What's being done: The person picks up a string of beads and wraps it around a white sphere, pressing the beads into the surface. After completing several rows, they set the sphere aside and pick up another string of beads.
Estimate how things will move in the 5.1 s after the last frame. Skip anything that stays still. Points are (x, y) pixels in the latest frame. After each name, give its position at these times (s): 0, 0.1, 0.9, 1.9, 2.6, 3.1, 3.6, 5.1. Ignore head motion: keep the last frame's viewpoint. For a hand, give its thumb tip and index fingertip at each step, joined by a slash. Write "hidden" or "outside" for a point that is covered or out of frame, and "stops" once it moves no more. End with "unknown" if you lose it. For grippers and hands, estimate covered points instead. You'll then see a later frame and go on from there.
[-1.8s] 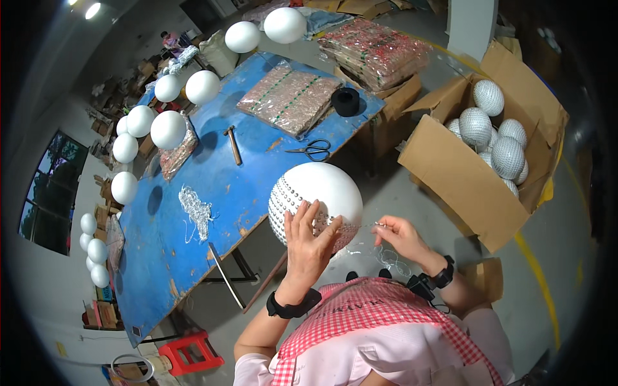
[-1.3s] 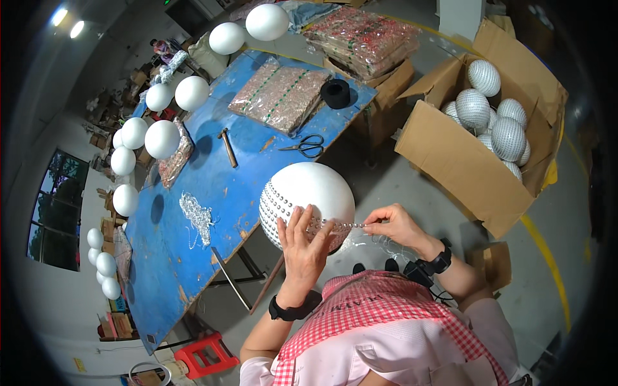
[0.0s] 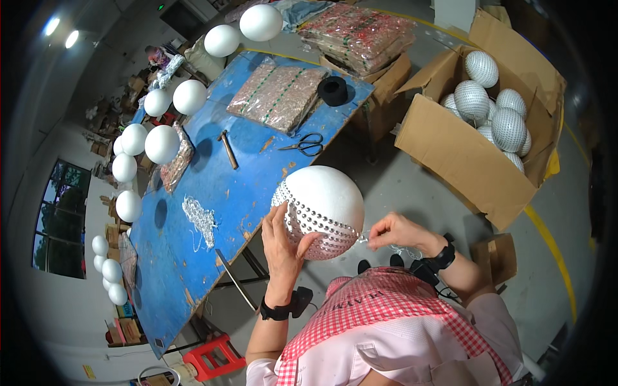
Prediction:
white foam sphere with bead rows: (318, 212) (318, 212) (321, 213) (315, 219) (311, 220) (308, 221) (303, 223) (297, 218)
string of silver beads: (359, 236) (360, 238) (361, 230) (363, 232) (362, 233) (360, 239) (358, 234) (351, 222)
left hand: (315, 231)/(286, 206) (318, 231)/(286, 205) (321, 240)/(286, 208) (306, 237)/(274, 211) (302, 241)/(271, 214) (321, 248)/(265, 213) (303, 243)/(265, 224) (302, 237)/(255, 212)
right hand: (369, 242)/(371, 245) (370, 250)/(372, 252) (371, 235)/(376, 239) (370, 238)/(376, 241) (371, 238)/(373, 240) (370, 252)/(372, 254) (369, 240)/(371, 243) (363, 228)/(366, 230)

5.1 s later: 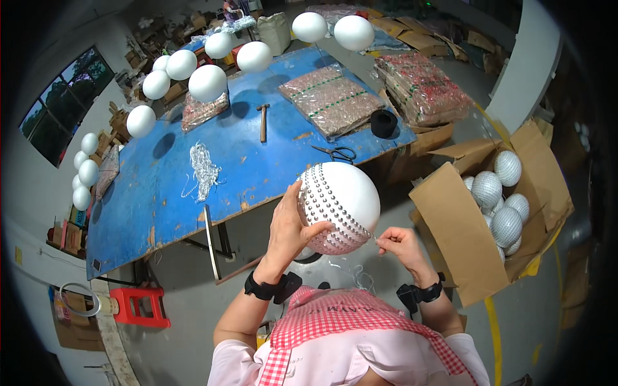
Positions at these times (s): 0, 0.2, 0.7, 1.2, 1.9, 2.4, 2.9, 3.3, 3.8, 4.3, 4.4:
string of silver beads: (370, 234) (372, 233) (370, 227) (368, 227) (368, 219) (366, 219) (369, 220) (369, 223) (375, 232) stops
left hand: (331, 226)/(302, 185) (326, 217)/(298, 184) (326, 212)/(299, 182) (325, 205)/(298, 170) (331, 207)/(323, 180) (335, 207)/(319, 178) (342, 216)/(327, 180) (336, 211)/(353, 193) (349, 224)/(361, 205) (347, 227)/(363, 212) (347, 227)/(362, 212)
right hand: (378, 242)/(378, 246) (380, 241)/(381, 244) (379, 236)/(379, 239) (374, 236)/(375, 237) (382, 238)/(374, 223) (382, 240)/(370, 223) (381, 240)/(373, 225) (382, 241)/(374, 227) (383, 240)/(384, 235) (382, 238)/(377, 240) (381, 239)/(376, 241)

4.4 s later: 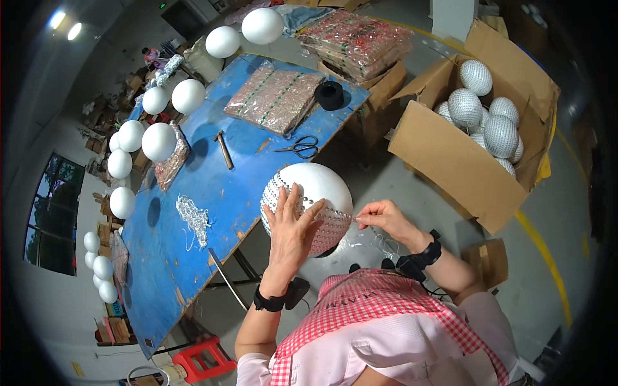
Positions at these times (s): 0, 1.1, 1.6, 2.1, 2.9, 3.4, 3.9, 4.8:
left hand: (316, 224)/(322, 204) (311, 217)/(301, 195) (303, 216)/(285, 195) (305, 219)/(276, 197) (304, 225)/(276, 209) (311, 231)/(276, 200) (297, 225)/(280, 207) (316, 239)/(276, 206)

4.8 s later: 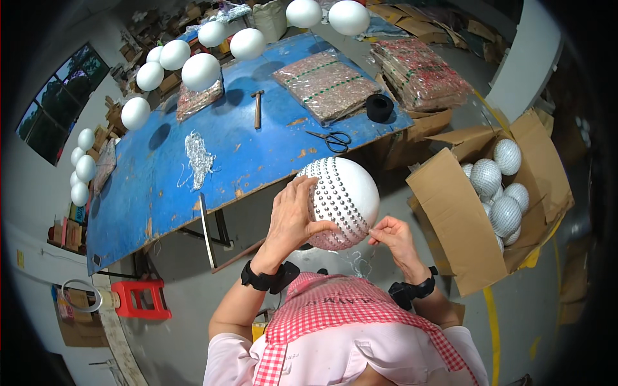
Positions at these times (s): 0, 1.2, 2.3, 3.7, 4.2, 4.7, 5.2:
white foam sphere with bead rows: (335, 203) (332, 198) (331, 194) (327, 186) (327, 185) (328, 186) (330, 189)
string of silver beads: (365, 227) (364, 230) (363, 217) (363, 205) (361, 200) (354, 188) (356, 192)
left hand: (335, 225)/(312, 179) (326, 212)/(305, 181) (320, 201)/(295, 169) (311, 182)/(295, 156) (315, 175)/(299, 143) (321, 181)/(305, 150) (332, 194)/(308, 160)
right hand: (371, 231)/(373, 232) (371, 237)/(372, 236) (370, 219)/(374, 219) (370, 208)/(372, 210) (367, 206)/(367, 204) (366, 205)/(359, 191) (369, 209)/(361, 194)

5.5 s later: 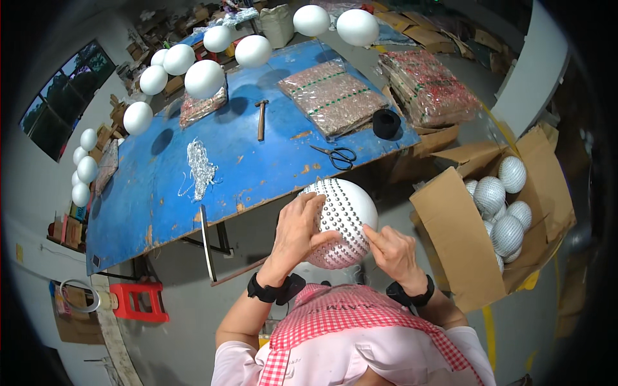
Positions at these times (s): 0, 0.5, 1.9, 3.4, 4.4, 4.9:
white foam sphere with bead rows: (335, 223) (335, 226) (336, 226) (343, 230) stops
string of silver beads: (360, 223) (361, 225) (365, 232) (368, 260) (366, 251) (367, 256)
left hand: (336, 231)/(322, 200) (336, 237)/(322, 196) (343, 247)/(365, 232) (336, 241)/(329, 219) (336, 249)/(311, 197) (330, 245)/(320, 207)
right hand: (374, 242)/(366, 227) (375, 243)/(367, 231) (369, 237)/(372, 237) (376, 264)/(376, 269) (372, 254)/(374, 255) (374, 260)/(375, 259)

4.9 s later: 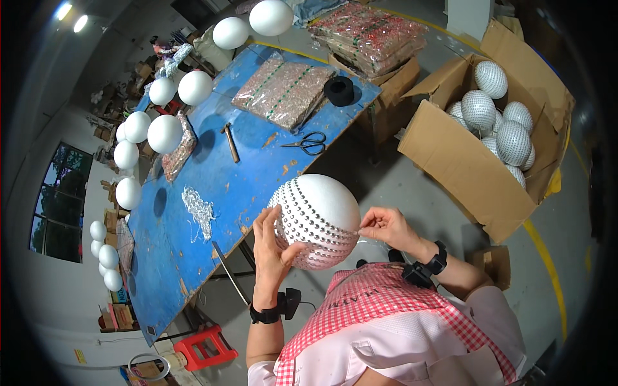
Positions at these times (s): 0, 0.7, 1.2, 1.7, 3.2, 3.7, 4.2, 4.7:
white foam sphere with bead rows: (315, 221) (313, 222) (309, 223) (309, 221) (302, 222) (293, 222) stops
string of silver beads: (352, 233) (349, 231) (353, 236) (352, 231) (347, 224) (347, 229) (344, 226) (336, 218)
left hand: (305, 238)/(278, 208) (301, 247)/(327, 222) (297, 238)/(297, 212) (311, 244)/(316, 219) (299, 229)/(265, 201) (307, 234)/(271, 204) (305, 233)/(302, 209) (298, 227)/(284, 208)
right hand: (360, 234)/(362, 231) (356, 232)/(359, 236) (360, 230)/(364, 232) (360, 233)/(365, 242) (357, 222)/(361, 224) (361, 243)/(364, 245) (352, 234)/(358, 244) (344, 218)/(350, 226)

